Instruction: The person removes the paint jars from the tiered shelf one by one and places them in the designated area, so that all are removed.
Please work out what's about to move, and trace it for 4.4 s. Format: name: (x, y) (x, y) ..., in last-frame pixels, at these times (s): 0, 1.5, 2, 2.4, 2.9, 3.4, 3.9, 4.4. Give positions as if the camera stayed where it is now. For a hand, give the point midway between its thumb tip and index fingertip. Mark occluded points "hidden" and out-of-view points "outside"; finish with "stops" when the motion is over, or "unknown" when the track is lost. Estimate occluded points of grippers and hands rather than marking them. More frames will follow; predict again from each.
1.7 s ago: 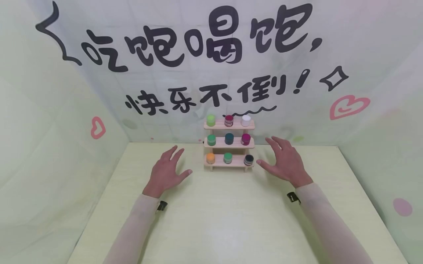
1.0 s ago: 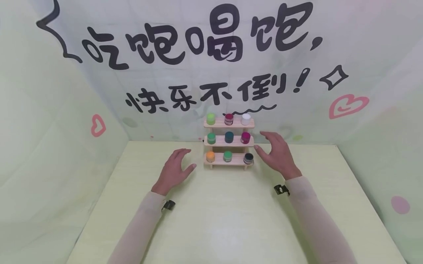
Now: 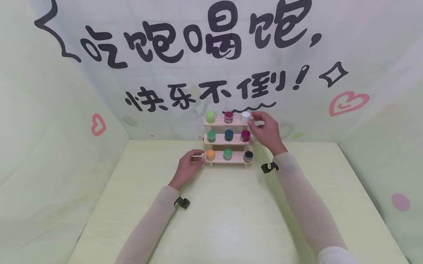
white paint jar: (245, 117) (244, 120) (242, 128) (239, 137) (233, 148) (226, 161) (217, 173) (211, 181)
right hand: (252, 118) (246, 118) (243, 126) (240, 135) (233, 148) (226, 163) (216, 175) (211, 181)

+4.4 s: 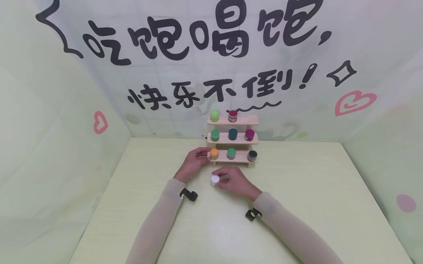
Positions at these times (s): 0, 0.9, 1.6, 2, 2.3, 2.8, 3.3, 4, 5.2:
dark red paint jar: (233, 116) (233, 116) (233, 116) (233, 116) (233, 116) (233, 116) (233, 115) (233, 116) (232, 131)
right hand: (215, 181) (216, 177) (224, 156) (229, 144) (234, 132) (238, 117) (234, 113) (232, 114) (231, 130)

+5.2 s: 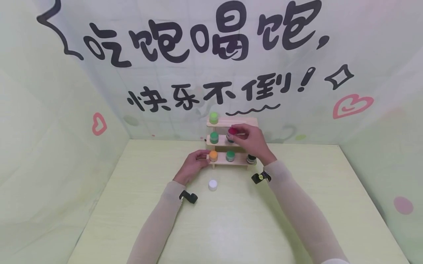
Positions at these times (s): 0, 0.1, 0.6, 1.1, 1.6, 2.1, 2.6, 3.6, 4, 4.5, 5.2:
dark red paint jar: (232, 133) (232, 135) (231, 150) (231, 159) (233, 169) (231, 180) (230, 186) stops
right hand: (231, 132) (231, 134) (230, 150) (231, 160) (232, 170) (230, 181) (229, 187) (232, 174) (232, 167) (232, 157) (232, 150)

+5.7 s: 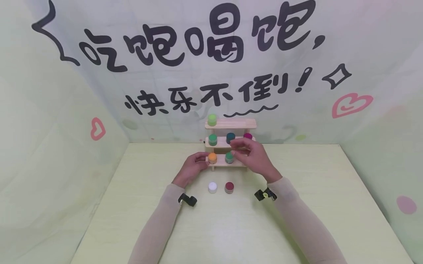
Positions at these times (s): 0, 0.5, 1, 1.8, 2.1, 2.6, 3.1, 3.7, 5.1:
lime green paint jar: (212, 120) (212, 120) (212, 120) (212, 120) (211, 120) (213, 121) (220, 123) (226, 130) (240, 159)
right hand: (233, 149) (227, 138) (224, 126) (216, 116) (212, 118) (212, 118) (219, 121) (225, 128) (240, 160)

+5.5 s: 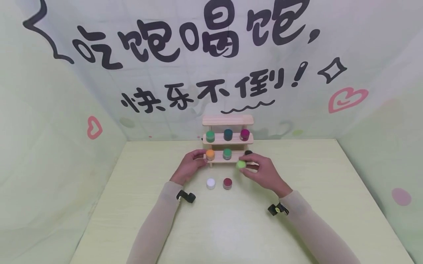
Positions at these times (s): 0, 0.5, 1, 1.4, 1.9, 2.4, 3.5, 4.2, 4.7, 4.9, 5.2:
lime green paint jar: (241, 166) (245, 176) (245, 182) stops
right hand: (241, 166) (246, 176) (246, 184) (246, 185) (248, 177) (249, 166) (251, 135) (245, 133) (245, 134) stops

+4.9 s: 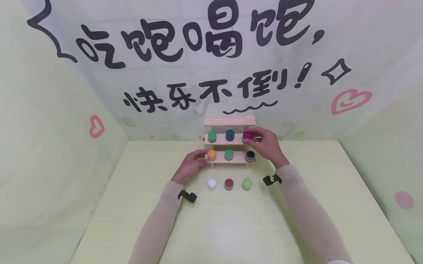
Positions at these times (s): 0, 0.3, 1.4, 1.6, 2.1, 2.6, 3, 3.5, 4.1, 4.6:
magenta paint jar: (247, 136) (249, 138) (241, 153) (237, 156) (230, 165) (223, 176) (219, 183) (217, 191) (214, 199) (213, 201)
right hand: (247, 136) (248, 137) (241, 153) (237, 157) (230, 166) (222, 178) (219, 185) (218, 192) (214, 201) (212, 204)

